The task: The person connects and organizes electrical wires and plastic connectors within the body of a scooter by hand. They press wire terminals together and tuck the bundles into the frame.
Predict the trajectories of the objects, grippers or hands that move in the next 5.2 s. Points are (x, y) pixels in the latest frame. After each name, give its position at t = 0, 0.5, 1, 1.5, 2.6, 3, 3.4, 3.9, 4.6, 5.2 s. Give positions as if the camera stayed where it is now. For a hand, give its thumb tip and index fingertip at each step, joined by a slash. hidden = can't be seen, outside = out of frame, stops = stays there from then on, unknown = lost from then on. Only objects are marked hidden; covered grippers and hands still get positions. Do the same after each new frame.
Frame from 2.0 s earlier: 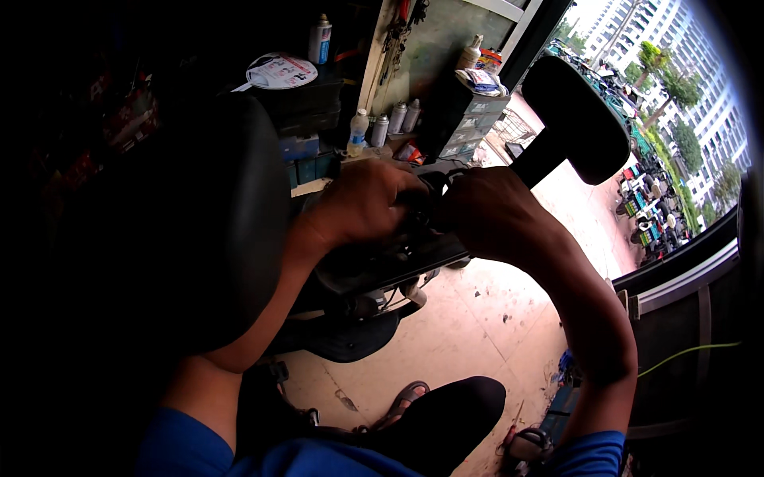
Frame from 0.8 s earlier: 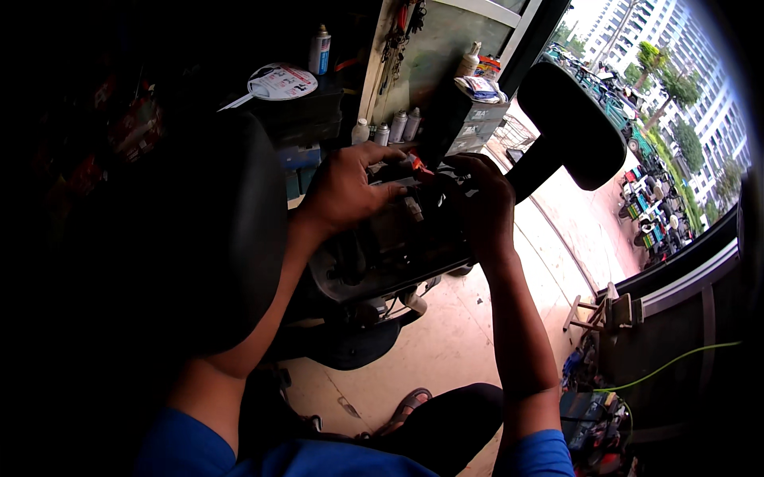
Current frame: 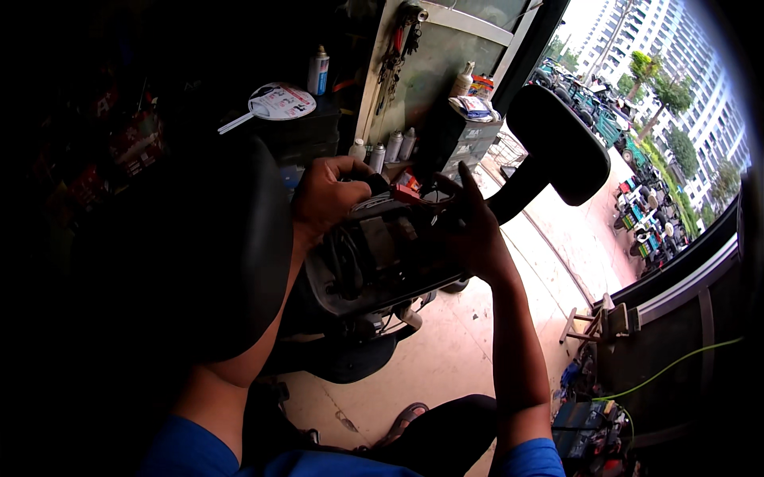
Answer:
wire bundle with red connector: (408, 190) (400, 180) (397, 181) (399, 189) (417, 225) (413, 225) (417, 229) (426, 225) (416, 223) (414, 220)
left hand: (368, 190)/(376, 180) (366, 180)/(373, 171) (360, 181)/(371, 175) (366, 187)/(380, 183) (383, 215)/(391, 202) (380, 214)/(390, 199) (380, 220)/(399, 202) (395, 226)/(401, 208) (401, 237)/(406, 219) (385, 248)/(395, 239)
right hand: (431, 224)/(458, 168) (430, 262)/(424, 241) (446, 223)/(461, 192) (436, 233)/(436, 223) (414, 223)/(426, 212) (415, 228)/(420, 216) (416, 229)/(418, 205) (465, 255)/(466, 210) (426, 252)/(418, 228) (405, 268)/(418, 221)

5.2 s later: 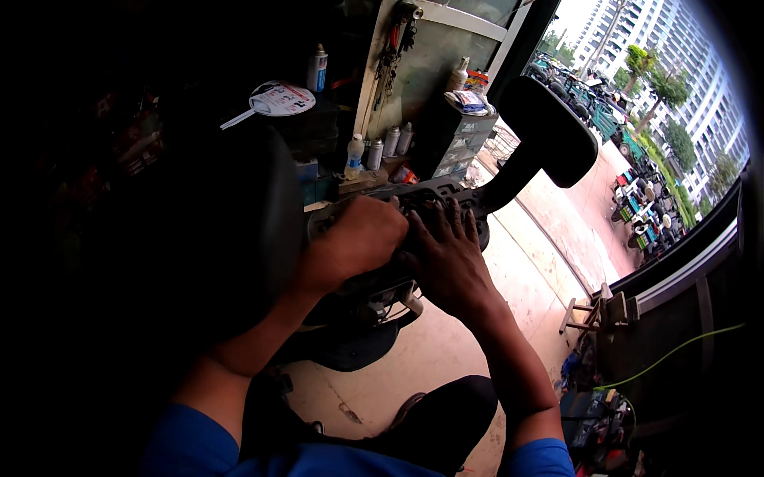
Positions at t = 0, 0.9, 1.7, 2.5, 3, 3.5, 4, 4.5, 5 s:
wire bundle with red connector: (413, 207) (405, 207) (397, 200) (401, 185) (394, 192) (397, 184) (397, 182) (400, 182) (404, 185)
left hand: (386, 235)/(395, 227) (389, 214)/(392, 204) (382, 202)/(385, 191) (385, 202)/(385, 192) (386, 199)/(385, 183) (384, 200)/(384, 183) (384, 202)/(382, 186) (382, 200)/(387, 184) (374, 205)/(389, 197)
right hand: (406, 252)/(417, 208) (413, 232)/(409, 203) (409, 221)/(409, 200) (413, 212)/(411, 195) (405, 210)/(412, 201) (408, 200)/(417, 196) (403, 202)/(407, 196) (410, 198)/(413, 194) (408, 210)/(414, 212)

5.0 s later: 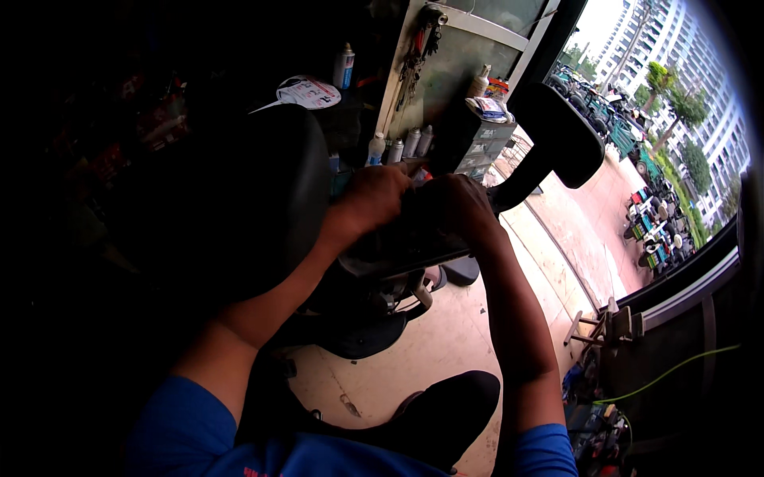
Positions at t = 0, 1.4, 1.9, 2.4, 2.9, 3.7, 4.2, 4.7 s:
wire bundle with red connector: (423, 179) (433, 199) (434, 198) (437, 198) (434, 195) (445, 202) stops
black key fob with keys: hidden hidden hidden hidden hidden hidden (430, 260) (366, 322)
left hand: (393, 196)/(408, 190) (394, 203)/(402, 201) (405, 207)/(420, 199) (412, 208)/(422, 200) (417, 201)/(422, 198) (413, 207)/(425, 197) (423, 264)/(441, 237) (364, 327)/(372, 290)
right hand: (425, 202)/(431, 205) (420, 239)/(421, 208) (411, 231)/(428, 201) (426, 238)/(439, 206) (424, 237)/(434, 206) (435, 243)/(433, 229) (437, 295)/(444, 262) (360, 358)/(372, 307)

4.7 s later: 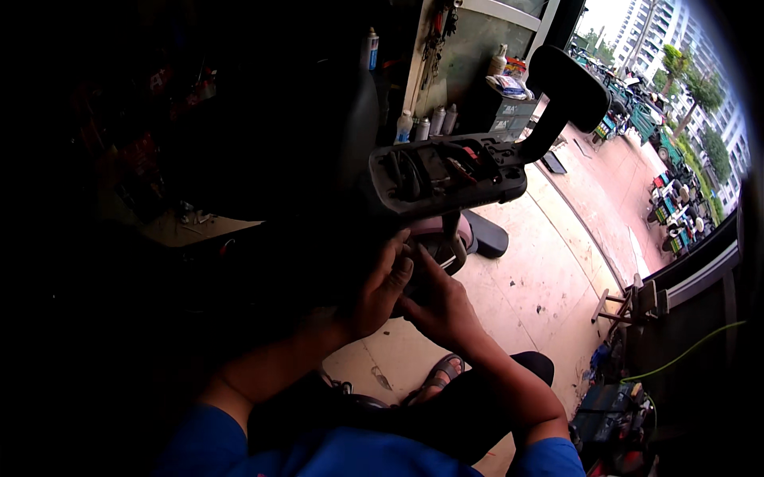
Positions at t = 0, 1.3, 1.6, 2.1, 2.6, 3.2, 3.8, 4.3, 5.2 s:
black key fob with keys: (406, 259) (382, 249) (381, 251) (386, 251) (390, 256) (390, 262) (398, 267) (401, 271) (408, 277)
left hand: (406, 256)/(411, 230) (394, 266)/(396, 235) (386, 271)/(393, 236) (386, 272)/(397, 240) (393, 275)/(404, 252) (388, 278)/(403, 259) (398, 285)/(412, 262) (396, 288)/(414, 267) (403, 292)/(421, 274)
right hand: (400, 298)/(411, 247) (380, 326)/(377, 315) (375, 342)/(371, 329) (389, 371)/(389, 358) (391, 371)/(393, 355) (393, 368)/(397, 356) (394, 369)/(398, 355) (395, 368)/(398, 355) (429, 289)/(425, 250)

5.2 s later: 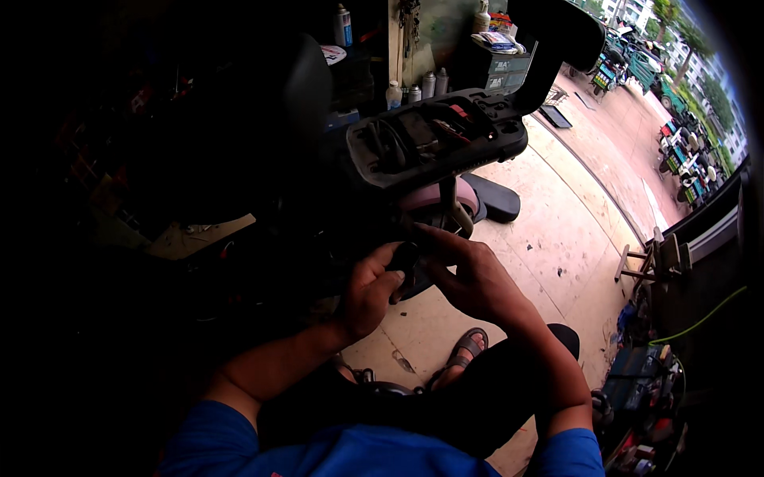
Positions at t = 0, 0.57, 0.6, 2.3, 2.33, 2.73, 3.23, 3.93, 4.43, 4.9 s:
black key fob with keys: (405, 258) (421, 247) (421, 247) (393, 238) (393, 239) (392, 246) (390, 251) stops
left hand: (400, 275)/(419, 252) (417, 271)/(430, 237) (417, 269)/(430, 234) (400, 255)/(404, 229) (399, 254)/(403, 229) (381, 243)/(402, 233) (382, 246)/(400, 243) (385, 256)/(402, 241) (384, 254)/(402, 248) (384, 256)/(399, 253)
right hand: (429, 268)/(419, 226) (432, 271)/(418, 231) (432, 268)/(417, 228) (402, 273)/(400, 234) (401, 273)/(400, 235) (401, 274)/(402, 234) (387, 281)/(395, 237) (390, 284)/(395, 239) (392, 286)/(395, 243) (392, 289)/(395, 255)

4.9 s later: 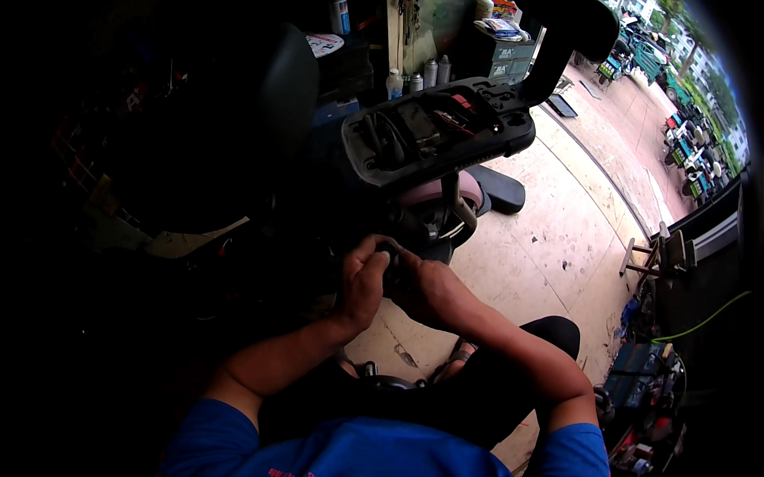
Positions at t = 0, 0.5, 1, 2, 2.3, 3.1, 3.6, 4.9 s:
black key fob with keys: (390, 256) (390, 256) (397, 253) (412, 286) (393, 330) (340, 402) (301, 435) (342, 390)
left hand: (383, 256)/(399, 252) (383, 257)/(399, 252) (394, 254)/(408, 245) (422, 293)/(420, 275) (396, 340)/(396, 321) (331, 402)/(334, 386) (309, 445)/(300, 426) (344, 394)/(345, 378)
right hand: (391, 290)/(395, 254) (389, 290)/(397, 260) (393, 290)/(395, 248) (421, 289)/(419, 286) (422, 329)/(411, 329) (373, 411)/(368, 395) (334, 453)/(327, 432) (375, 396)/(364, 393)

